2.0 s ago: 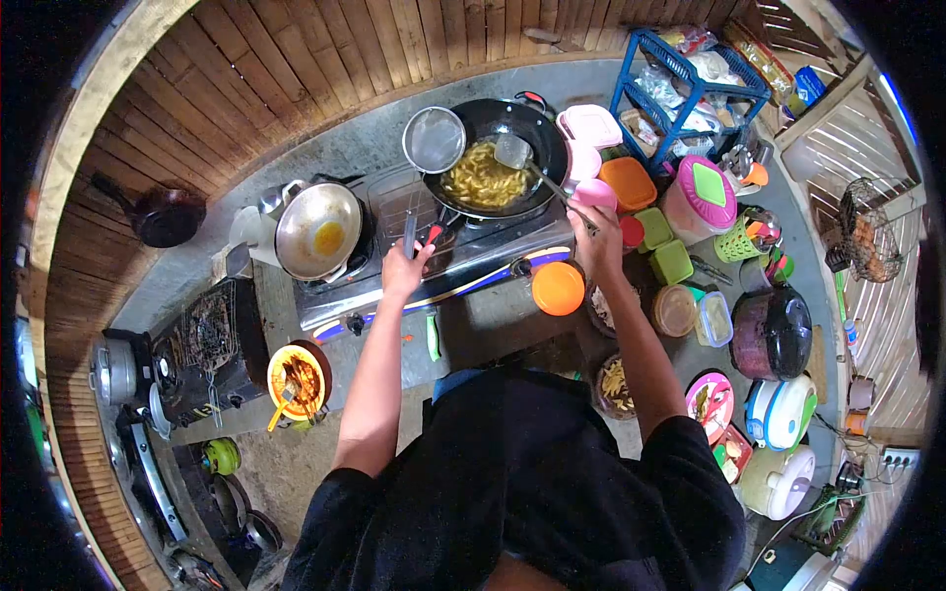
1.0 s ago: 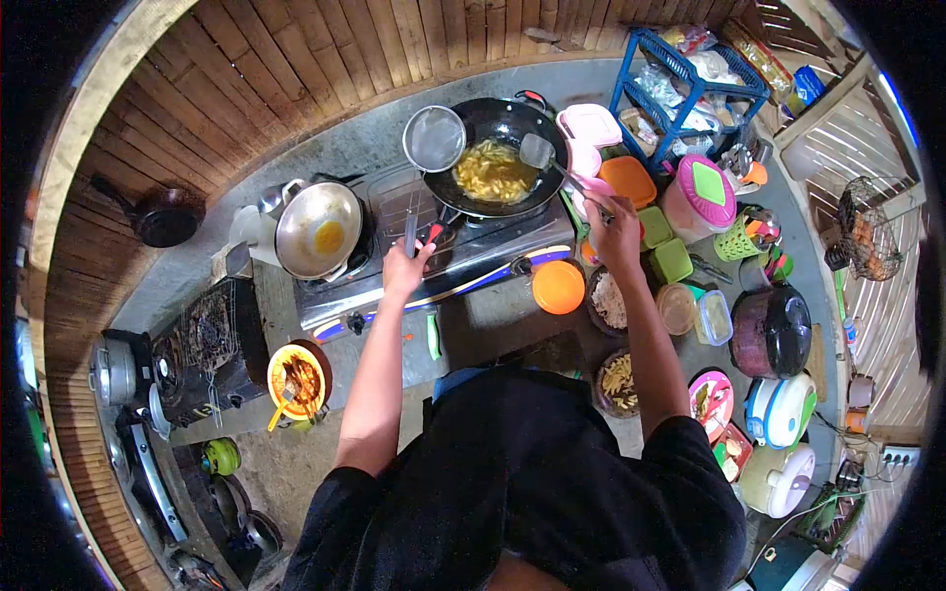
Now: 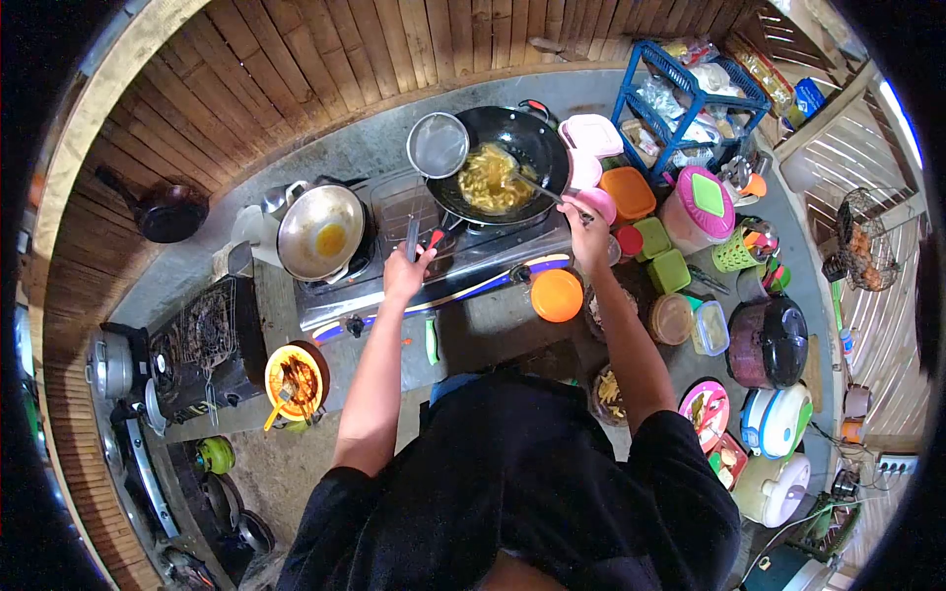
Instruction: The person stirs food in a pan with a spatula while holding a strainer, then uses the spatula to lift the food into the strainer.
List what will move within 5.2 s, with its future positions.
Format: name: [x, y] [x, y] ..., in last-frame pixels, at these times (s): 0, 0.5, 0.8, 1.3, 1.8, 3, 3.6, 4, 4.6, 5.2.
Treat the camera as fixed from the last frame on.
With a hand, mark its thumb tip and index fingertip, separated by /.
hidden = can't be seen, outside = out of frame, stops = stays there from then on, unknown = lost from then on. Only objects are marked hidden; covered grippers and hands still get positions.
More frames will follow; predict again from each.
metal spatula: [532, 183] [533, 164] [526, 167] [525, 190] [553, 182] [536, 168] [515, 178] [557, 172] [530, 176] [524, 192]
right hand: [564, 201]/[562, 196] [561, 190]/[562, 181] [565, 192]/[564, 185] [568, 216]/[565, 207] [579, 215]/[581, 203] [567, 206]/[569, 196] [564, 195]/[557, 192] [575, 209]/[578, 195] [567, 217]/[566, 208] [561, 206]/[558, 200]

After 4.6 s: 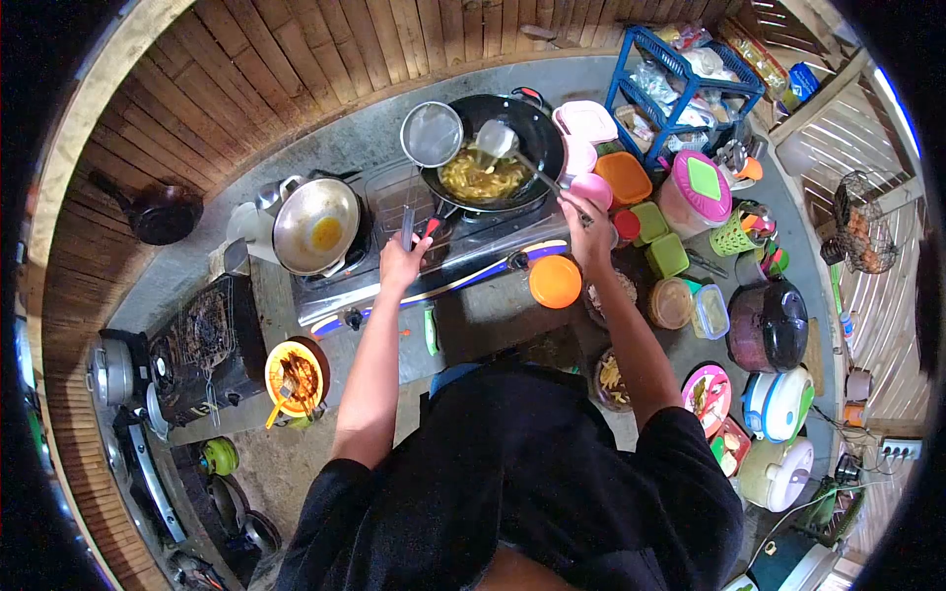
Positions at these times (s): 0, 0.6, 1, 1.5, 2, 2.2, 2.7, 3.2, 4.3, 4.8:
metal spatula: [525, 161] [519, 178] [544, 148] [514, 152] [533, 167] [517, 164] [537, 174] [548, 154] [531, 190] [551, 158]
right hand: [563, 202]/[562, 193] [557, 191]/[554, 185] [564, 181]/[568, 170] [558, 179]/[554, 172] [566, 197]/[568, 188] [559, 197]/[559, 188] [564, 209]/[567, 198] [567, 187]/[572, 176] [559, 209]/[560, 200] [565, 199]/[570, 184]

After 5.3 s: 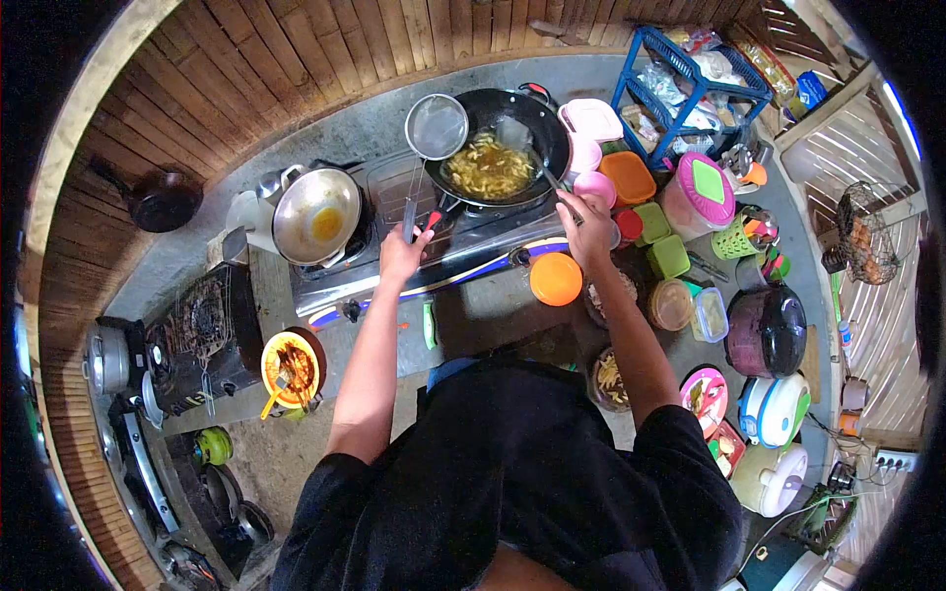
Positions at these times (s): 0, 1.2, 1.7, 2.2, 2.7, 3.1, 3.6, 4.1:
metal spatula: [537, 160] [524, 180] [537, 152] [547, 148] [517, 182] [542, 173] [505, 181] [534, 157]
right hand: [559, 204]/[562, 190] [556, 214]/[559, 203] [559, 179]/[561, 170] [567, 187]/[570, 177] [553, 220]/[556, 210] [549, 217]/[555, 203] [537, 213]/[542, 203] [557, 185]/[562, 174]

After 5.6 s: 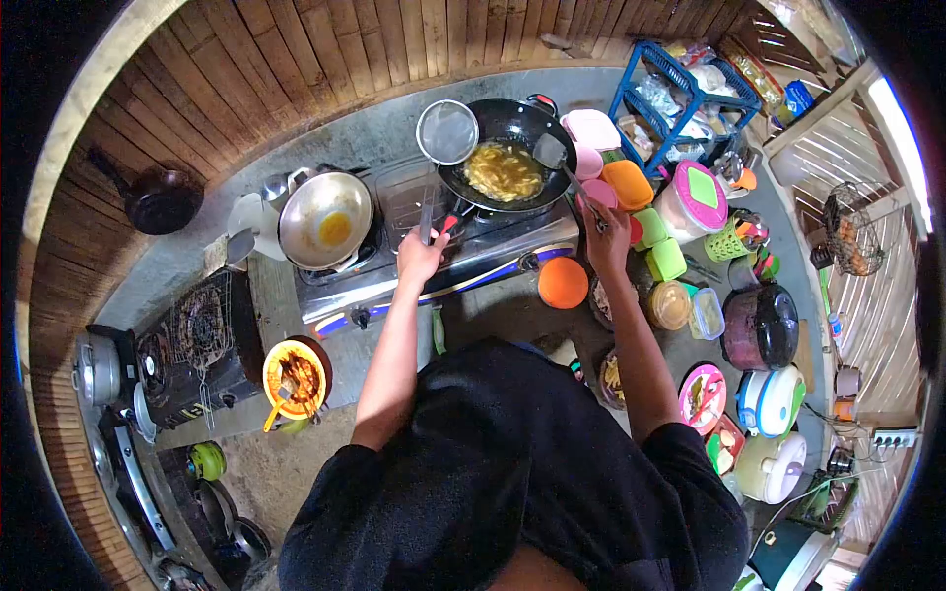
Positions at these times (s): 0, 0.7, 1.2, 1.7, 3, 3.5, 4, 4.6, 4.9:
metal spatula: [566, 170] [555, 166] [538, 179] [571, 172] [531, 173] [559, 178] [549, 156] [521, 171] [555, 162]
right hand: [584, 208]/[589, 196] [577, 201]/[583, 192] [569, 196]/[568, 188] [587, 214]/[593, 201] [566, 199]/[567, 190] [578, 217]/[582, 204] [578, 202]/[582, 189] [559, 194]/[557, 187] [578, 205]/[582, 190]

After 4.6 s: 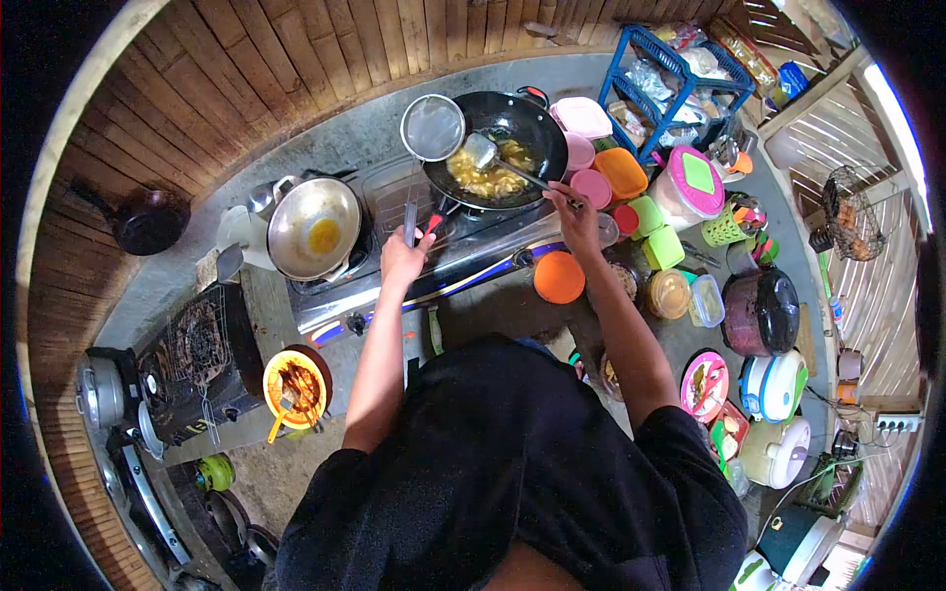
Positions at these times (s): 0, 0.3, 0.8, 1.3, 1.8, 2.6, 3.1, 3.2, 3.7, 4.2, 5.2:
metal spatula: [510, 167] [545, 157] [523, 186] [552, 151] [513, 163] [512, 178] [551, 180] [543, 190] [532, 158] [529, 175] [507, 162]
right hand: [550, 189]/[548, 182] [571, 201]/[575, 185] [558, 219]/[561, 208] [567, 193]/[573, 177] [560, 198]/[560, 187] [547, 224]/[551, 211] [560, 221]/[564, 206] [554, 225]/[560, 212] [556, 207]/[561, 195] [567, 198]/[564, 191] [551, 184]/[547, 177]

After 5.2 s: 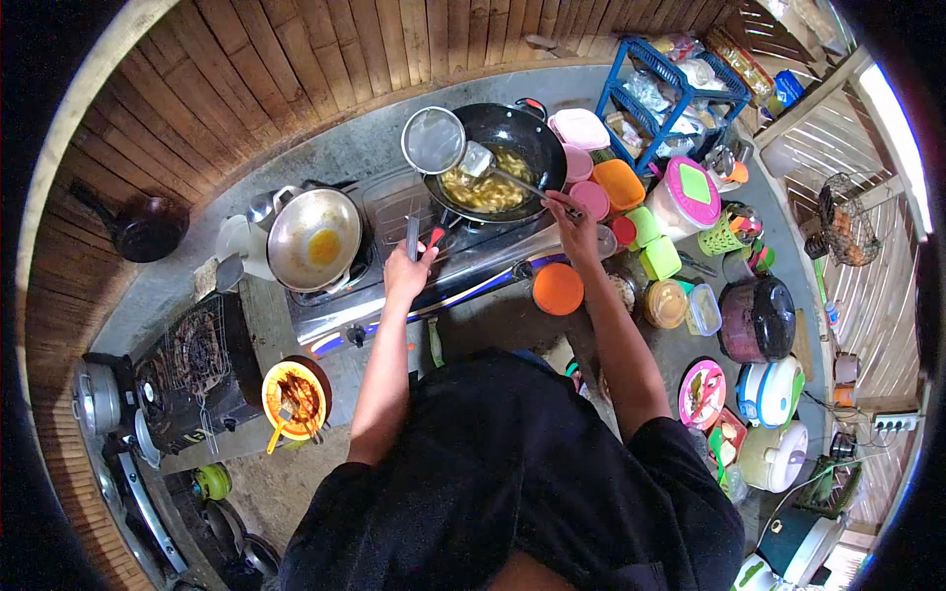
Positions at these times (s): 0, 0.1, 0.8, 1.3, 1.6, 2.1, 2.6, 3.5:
metal spatula: [508, 176] [514, 169] [515, 197] [552, 184] [522, 205] [551, 178] [518, 198] [518, 176]
right hand: [551, 197]/[547, 190] [552, 201]/[553, 192] [555, 228]/[556, 217] [561, 230]/[564, 213] [553, 239]/[556, 228] [568, 221]/[573, 206] [556, 228]/[554, 219] [558, 193]/[555, 187]

